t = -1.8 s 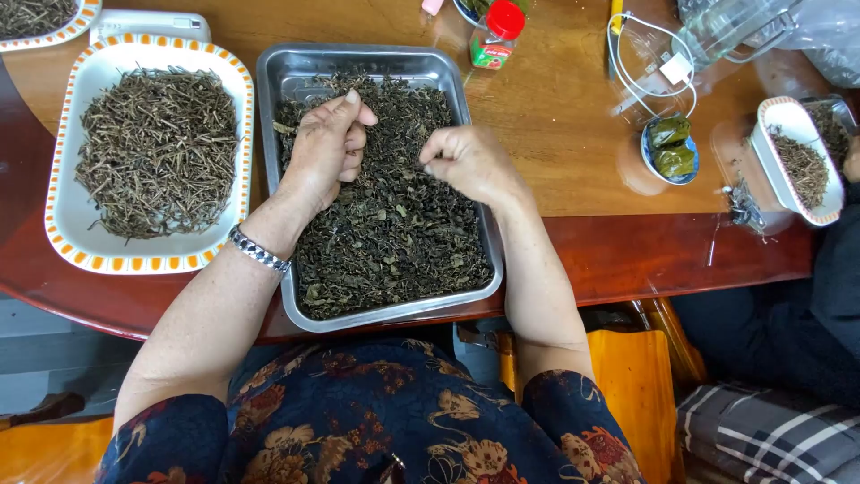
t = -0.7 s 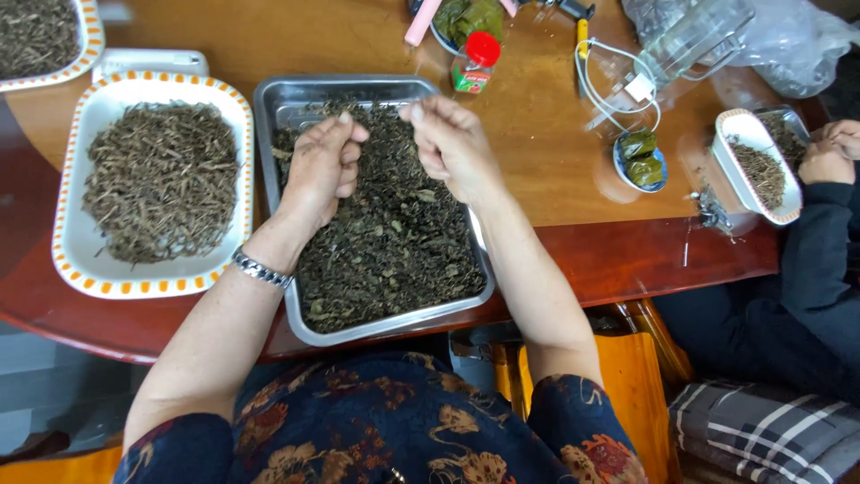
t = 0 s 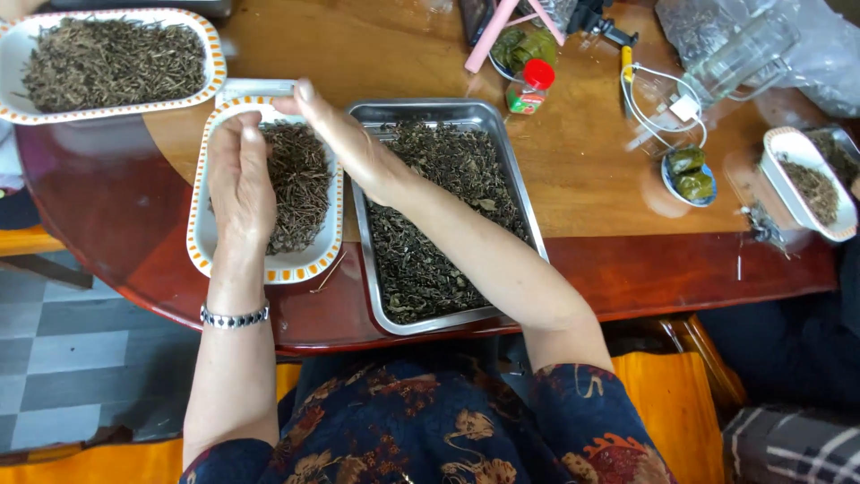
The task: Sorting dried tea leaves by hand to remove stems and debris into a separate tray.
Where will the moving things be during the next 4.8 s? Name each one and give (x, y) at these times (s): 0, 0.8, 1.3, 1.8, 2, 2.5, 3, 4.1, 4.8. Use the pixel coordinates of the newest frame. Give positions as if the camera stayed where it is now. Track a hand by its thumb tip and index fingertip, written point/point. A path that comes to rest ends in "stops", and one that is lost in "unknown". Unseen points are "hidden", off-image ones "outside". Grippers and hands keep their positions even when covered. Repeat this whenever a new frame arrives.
left hand: (251, 127)/(257, 116) (338, 193)/(336, 172) (387, 205)/(386, 190) (382, 202)/(378, 189) (382, 204)/(379, 192) (396, 210)/(402, 202) (446, 178)/(455, 163) (432, 192)/(442, 173) (434, 196)/(441, 177)
right hand: (307, 89)/(269, 104) (560, 321)/(541, 336) (576, 349)/(556, 353) (586, 356)/(569, 353) (584, 357)/(568, 353) (563, 317)/(551, 313) (574, 206)/(578, 198) (473, 151)/(474, 152) (476, 172)/(471, 169)

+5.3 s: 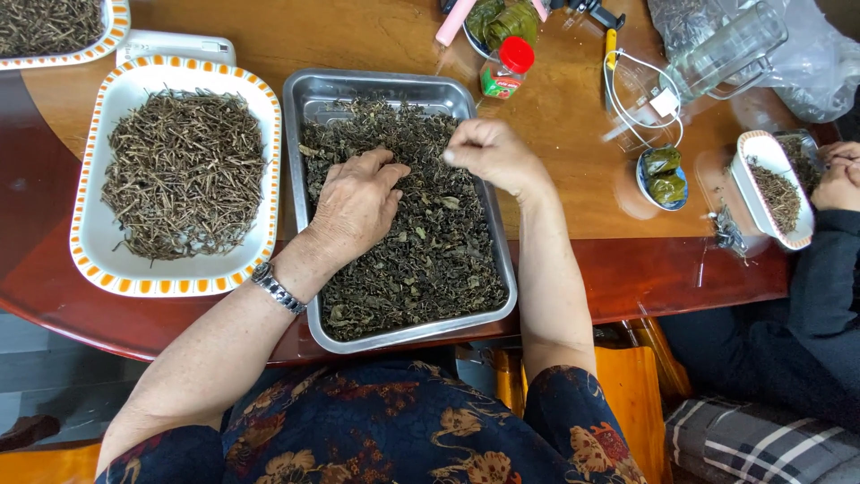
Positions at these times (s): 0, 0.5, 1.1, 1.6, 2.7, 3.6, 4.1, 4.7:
left hand: (397, 195)/(405, 173) (396, 195)/(403, 172) (395, 193)/(402, 170) (396, 195)/(403, 170) (397, 194)/(404, 170) (400, 157)/(397, 163) (394, 158)/(402, 146) (381, 167)/(401, 155)
right hand: (448, 153)/(448, 154) (443, 169)/(440, 168) (444, 136)/(446, 147) (456, 136)/(453, 127) (440, 143)/(436, 160) (422, 164)/(418, 154) (443, 138)/(441, 132) (415, 193)/(413, 187)

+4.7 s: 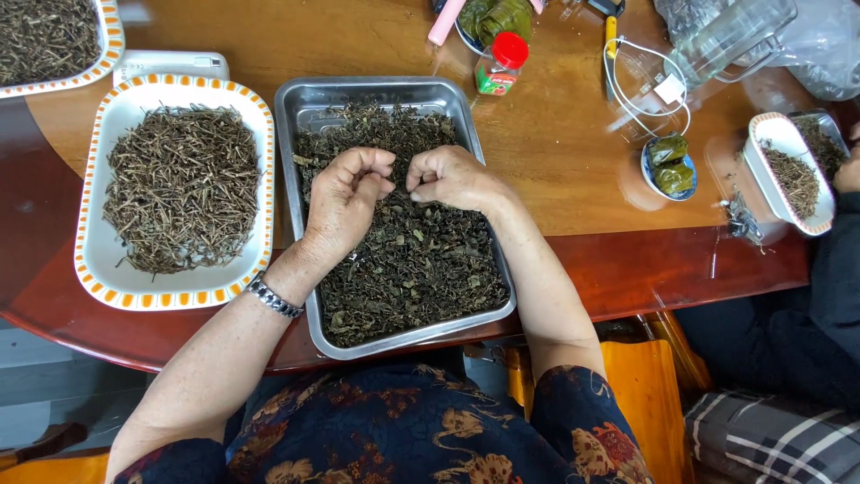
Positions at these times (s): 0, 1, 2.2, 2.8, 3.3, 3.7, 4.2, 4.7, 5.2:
left hand: (372, 173)/(391, 160) (401, 177)/(400, 177) (378, 166)/(387, 185) (382, 165)/(401, 166) (368, 169)/(388, 175) (367, 163)/(383, 182) (382, 159)/(392, 181) (388, 165)/(385, 174) (391, 174)/(379, 182)
right hand: (409, 197)/(407, 191) (416, 170)/(416, 168) (442, 142)/(442, 145) (427, 156)/(420, 156) (426, 165)/(422, 165) (421, 163)/(423, 160) (427, 147)/(425, 150) (438, 160)/(440, 157) (440, 172)/(450, 165)

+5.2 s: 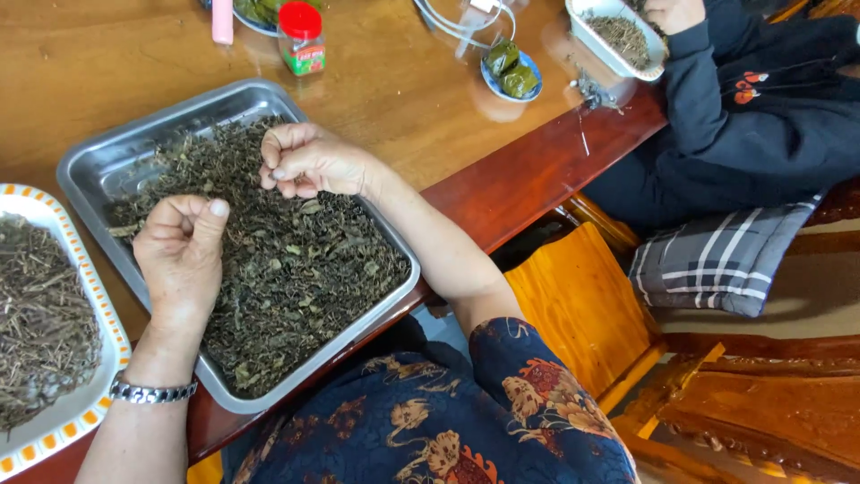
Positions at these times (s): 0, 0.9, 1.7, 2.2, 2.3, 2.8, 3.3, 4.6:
left hand: (220, 201)/(212, 215) (193, 198)/(200, 213) (196, 192)/(202, 197) (169, 193)/(196, 210) (167, 194)/(200, 216) (181, 192)/(209, 225) (201, 194)/(204, 209) (221, 208)/(217, 206)
right hand: (273, 176)/(276, 166) (265, 169)/(261, 176) (260, 169)/(256, 172) stops

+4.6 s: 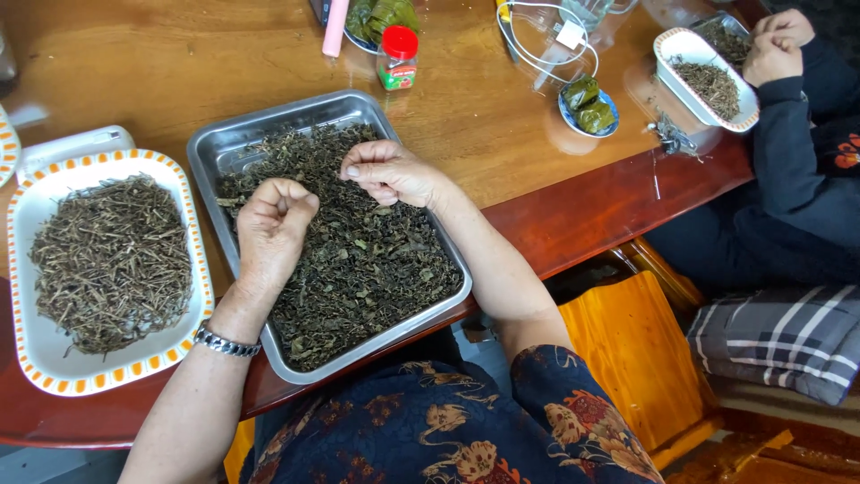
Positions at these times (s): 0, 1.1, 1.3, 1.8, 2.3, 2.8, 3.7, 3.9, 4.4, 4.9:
left hand: (311, 198)/(308, 196) (318, 193)/(304, 209) (323, 195)/(309, 213) (321, 193)/(316, 215) (292, 187)/(321, 204) (299, 187)/(320, 212) (288, 183)/(308, 206) (283, 186)/(305, 196) (285, 191)/(305, 189) (287, 194)/(308, 188)
right hand: (348, 171)/(343, 171) (349, 172)/(347, 172) (349, 172)/(347, 171) (348, 173)/(347, 174) (348, 172)/(343, 171) (349, 173)/(346, 174) (359, 156)/(356, 157) (363, 173)/(359, 153) (335, 152)/(343, 172) (368, 196)/(358, 199)

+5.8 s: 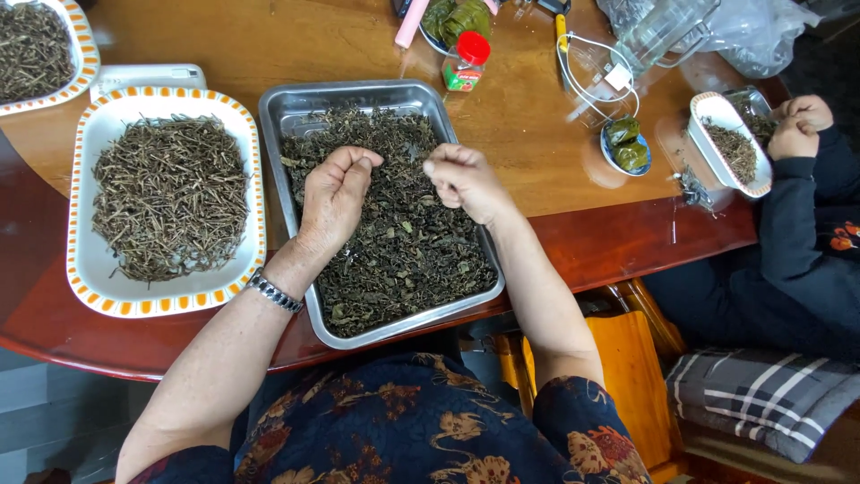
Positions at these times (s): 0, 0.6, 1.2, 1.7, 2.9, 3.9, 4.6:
right hand: (425, 165)/(432, 167) (398, 172)/(393, 162) (400, 184)/(394, 179) (389, 190)/(383, 185) (399, 202)/(392, 193) (401, 166)/(399, 166) (397, 173)/(411, 182)

